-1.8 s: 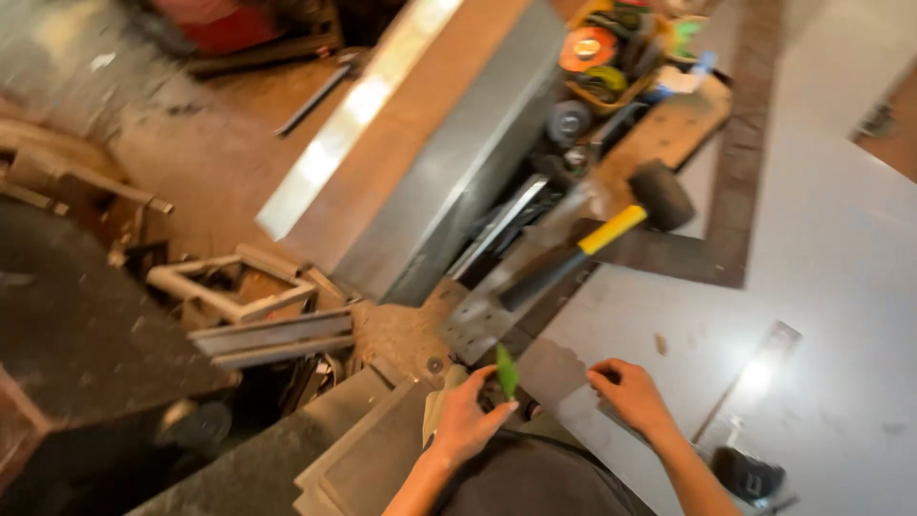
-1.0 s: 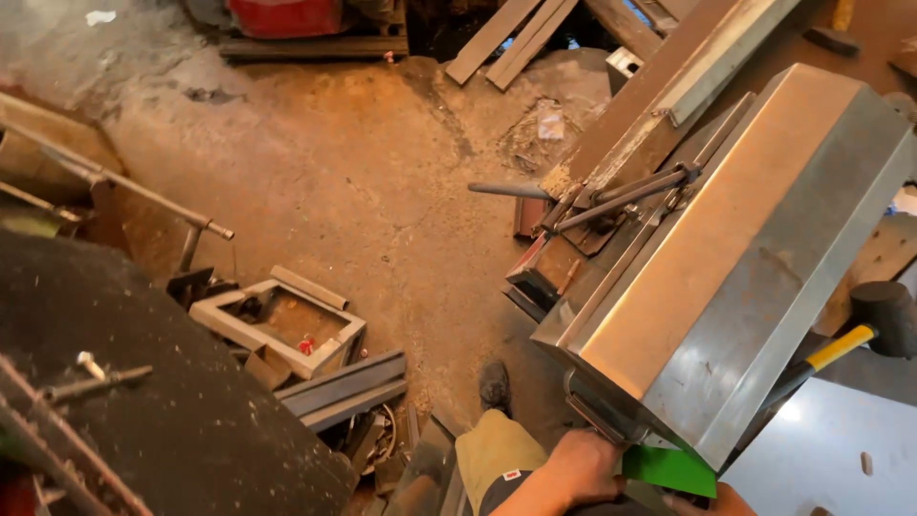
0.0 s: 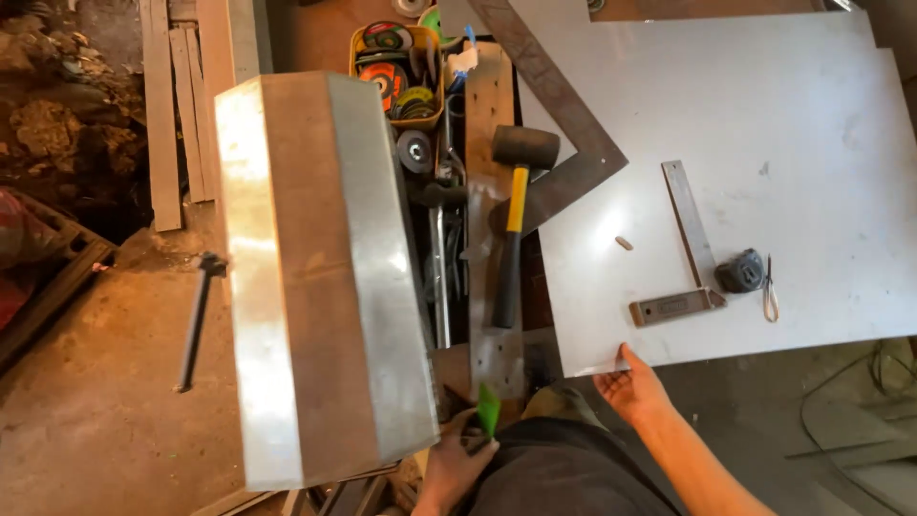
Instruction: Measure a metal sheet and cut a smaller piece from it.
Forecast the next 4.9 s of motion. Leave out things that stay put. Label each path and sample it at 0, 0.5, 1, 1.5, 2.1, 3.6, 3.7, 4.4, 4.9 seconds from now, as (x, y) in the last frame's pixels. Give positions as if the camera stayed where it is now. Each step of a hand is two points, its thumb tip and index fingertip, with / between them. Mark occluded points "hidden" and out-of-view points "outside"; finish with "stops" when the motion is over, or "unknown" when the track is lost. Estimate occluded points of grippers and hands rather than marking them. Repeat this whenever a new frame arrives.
small green and grey metal strip: (489, 410) (502, 414) (513, 446) (509, 450) (523, 404) hidden hidden hidden (574, 340)
large silver metal sheet: (724, 193) (704, 203) (722, 159) (745, 172) (702, 192) (724, 174) stops
left hand: (495, 441)/(474, 408) (519, 437)/(492, 406) (515, 471)/(495, 440) (519, 487)/(497, 447) (542, 435)/(514, 402) unknown
right hand: (628, 344)/(614, 356) (673, 340)/(669, 345) (771, 299)/(770, 299) (763, 312)/(759, 308) (599, 342)/(592, 348) (495, 124)/(496, 100) (493, 127)/(492, 98) (464, 77)/(473, 82) (598, 22)/(615, 54)

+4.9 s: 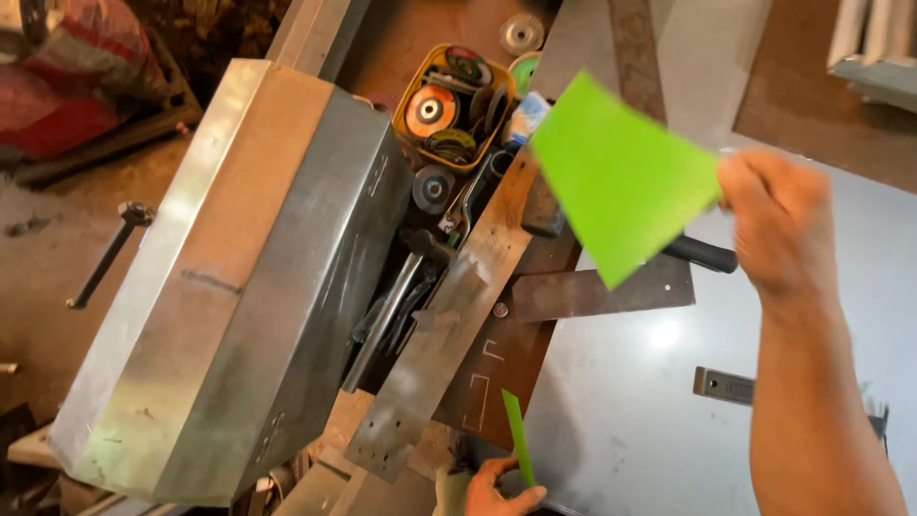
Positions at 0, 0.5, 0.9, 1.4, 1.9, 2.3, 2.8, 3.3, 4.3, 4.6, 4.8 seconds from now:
small green and grey metal strip: (519, 437) (500, 407) (510, 452) (602, 505) (659, 489) outside outside (571, 455) (576, 459) (582, 460) (577, 445)
larger green and grey sheet piece: (623, 175) (645, 419) (638, 426) (658, 448) (658, 448) (658, 448) (658, 448) (649, 442) (703, 481) (750, 489) (733, 492)
left hand: (536, 490)/(518, 461) (514, 469)/(508, 436) (530, 490)/(530, 449) outside/(645, 501) (639, 495)/(641, 492) outside outside (564, 479)/(561, 473) (573, 455)/(577, 461) (586, 459)/(587, 458) (581, 445)/(582, 444)
right hand: (733, 167)/(729, 213) (747, 504)/(727, 508) (712, 503)/(733, 504) outside/(643, 510) (693, 510)/(689, 510) outside outside/(701, 508) (661, 489)/(703, 452) outside/(704, 504) outside/(732, 511) outside

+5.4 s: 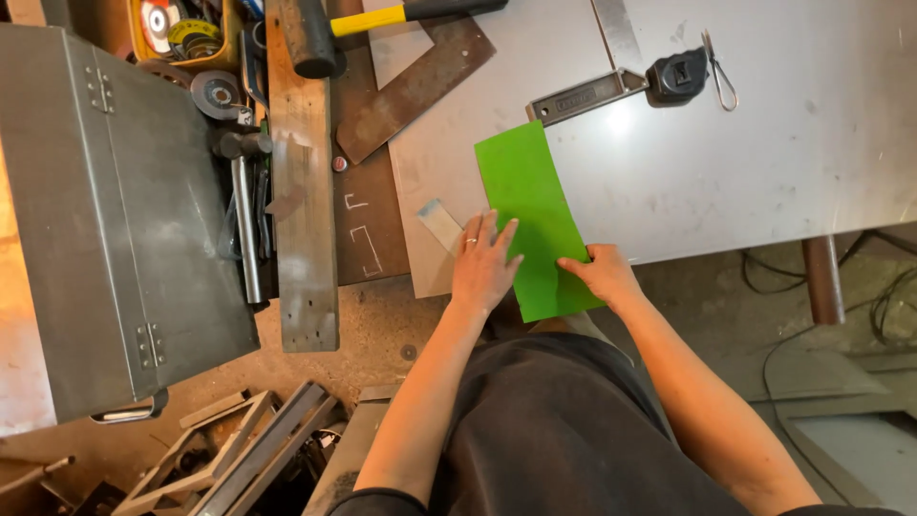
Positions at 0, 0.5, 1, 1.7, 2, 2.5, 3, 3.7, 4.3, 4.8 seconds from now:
small green and grey metal strip: (449, 234) (449, 234) (444, 242) (512, 275) (513, 258) (451, 256) (444, 253) (473, 248) (466, 248) (458, 241)
larger green and grey sheet piece: (537, 222) (536, 218) (531, 224) (552, 219) (552, 219) (557, 215) (558, 215) (584, 259) stops
left hand: (517, 256)/(509, 219) (504, 259)/(502, 224) (420, 227)/(396, 217) (478, 238)/(477, 237) (489, 243)/(488, 226) (457, 253)/(464, 263) (453, 255)/(451, 268) (477, 245)/(480, 232) (471, 247)/(471, 230) (463, 240)/(457, 228)
right hand: (561, 263)/(567, 266) (578, 282)/(622, 268) (565, 277)/(593, 262) (554, 239)/(552, 254) (531, 247)/(531, 250) (544, 232)/(577, 211) (567, 211)/(579, 195) (560, 241)/(572, 222) stops

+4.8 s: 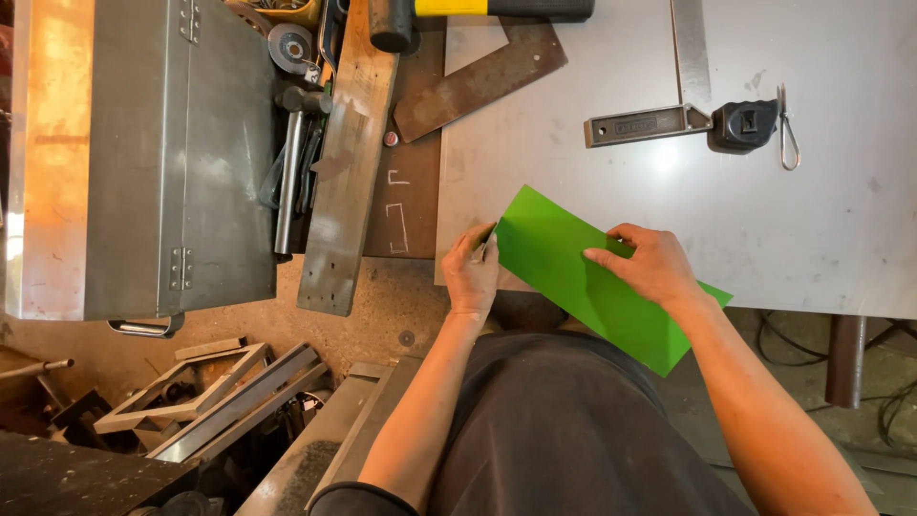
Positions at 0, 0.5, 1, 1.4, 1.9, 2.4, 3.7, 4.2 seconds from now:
small green and grey metal strip: (489, 236) (486, 227) (489, 240) (538, 300) (605, 351) (630, 370) (553, 248) (542, 232)
larger green and grey sheet piece: (606, 278) (613, 281) (603, 272) (586, 244) (589, 238) (580, 240) (613, 244) (632, 297)
left hand: (493, 236)/(491, 223) (493, 238)/(494, 220) (487, 242)/(485, 223) (491, 252)/(496, 250) (568, 299)/(577, 295) (610, 304)/(619, 282) (523, 212)/(530, 202) (527, 229)/(533, 226)
right hand: (590, 255)/(609, 241) (594, 252)/(612, 237) (588, 248)/(607, 234) (607, 249)/(619, 241) (611, 276)/(632, 224) (632, 302)/(637, 292) (648, 230)/(673, 201) (580, 245)/(616, 184)

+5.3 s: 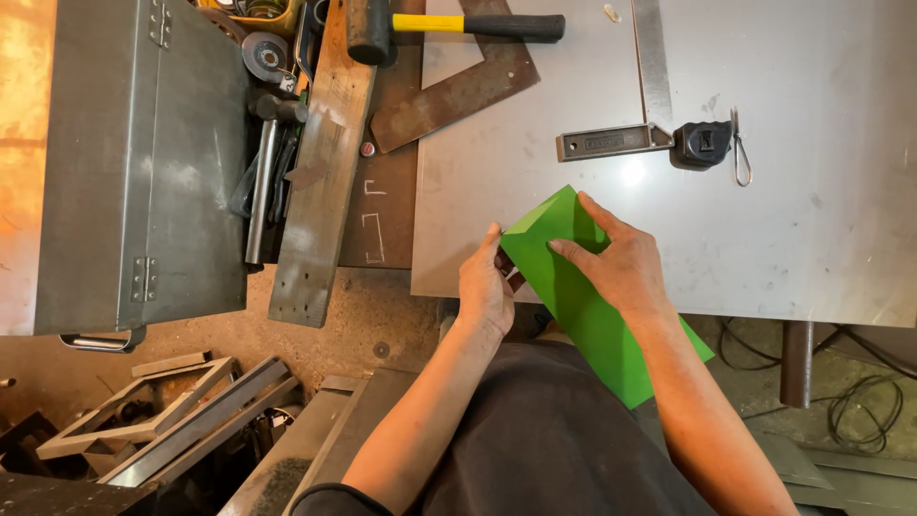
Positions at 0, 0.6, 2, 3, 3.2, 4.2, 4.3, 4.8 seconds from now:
small green and grey metal strip: (532, 215) (532, 214) (539, 257) (551, 257) (543, 240) (543, 233) (543, 231) (550, 236)
larger green and grey sheet piece: (599, 297) (601, 296) (612, 294) (621, 330) (621, 327) (625, 321) (625, 322) (631, 328)
left hand: (490, 228)/(514, 233) (495, 227)/(510, 234) (489, 253)/(495, 221) (501, 255)/(512, 237) (500, 251)/(511, 237) (510, 255)/(515, 237) stops
right hand: (552, 248)/(585, 197) (559, 243)/(591, 193) (541, 222)/(555, 183) (565, 241)/(563, 231) (559, 249)/(559, 231) (562, 246)/(568, 232) stops

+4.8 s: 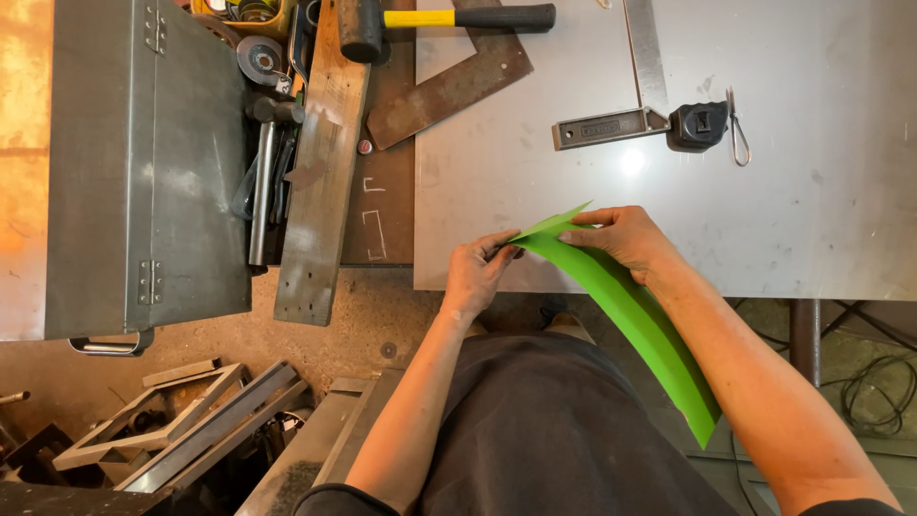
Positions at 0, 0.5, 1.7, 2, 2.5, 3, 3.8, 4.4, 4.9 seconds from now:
small green and grey metal strip: (550, 224) (549, 222) (544, 255) (522, 209) (552, 212) (559, 216) (557, 215) (561, 209) (564, 211)
larger green and grey sheet piece: (636, 311) (626, 313) (659, 339) (614, 102) (665, 139) (675, 164) (662, 183) (685, 169) (701, 179)
left hand: (514, 246)/(519, 232) (510, 242)/(518, 225) (500, 258)/(513, 244) (519, 256)/(526, 259) (527, 251)/(533, 249) (526, 249)/(533, 243) (525, 247)/(533, 241) (534, 257)/(536, 239) (533, 245)/(538, 237)
right hand: (565, 238)/(572, 224) (563, 234)/(565, 223) (610, 228)/(580, 243) (615, 232)/(589, 214) (566, 230)/(593, 209) (562, 228)/(591, 194) (554, 231)/(598, 205) (553, 225)/(605, 195) (554, 228)/(607, 205)

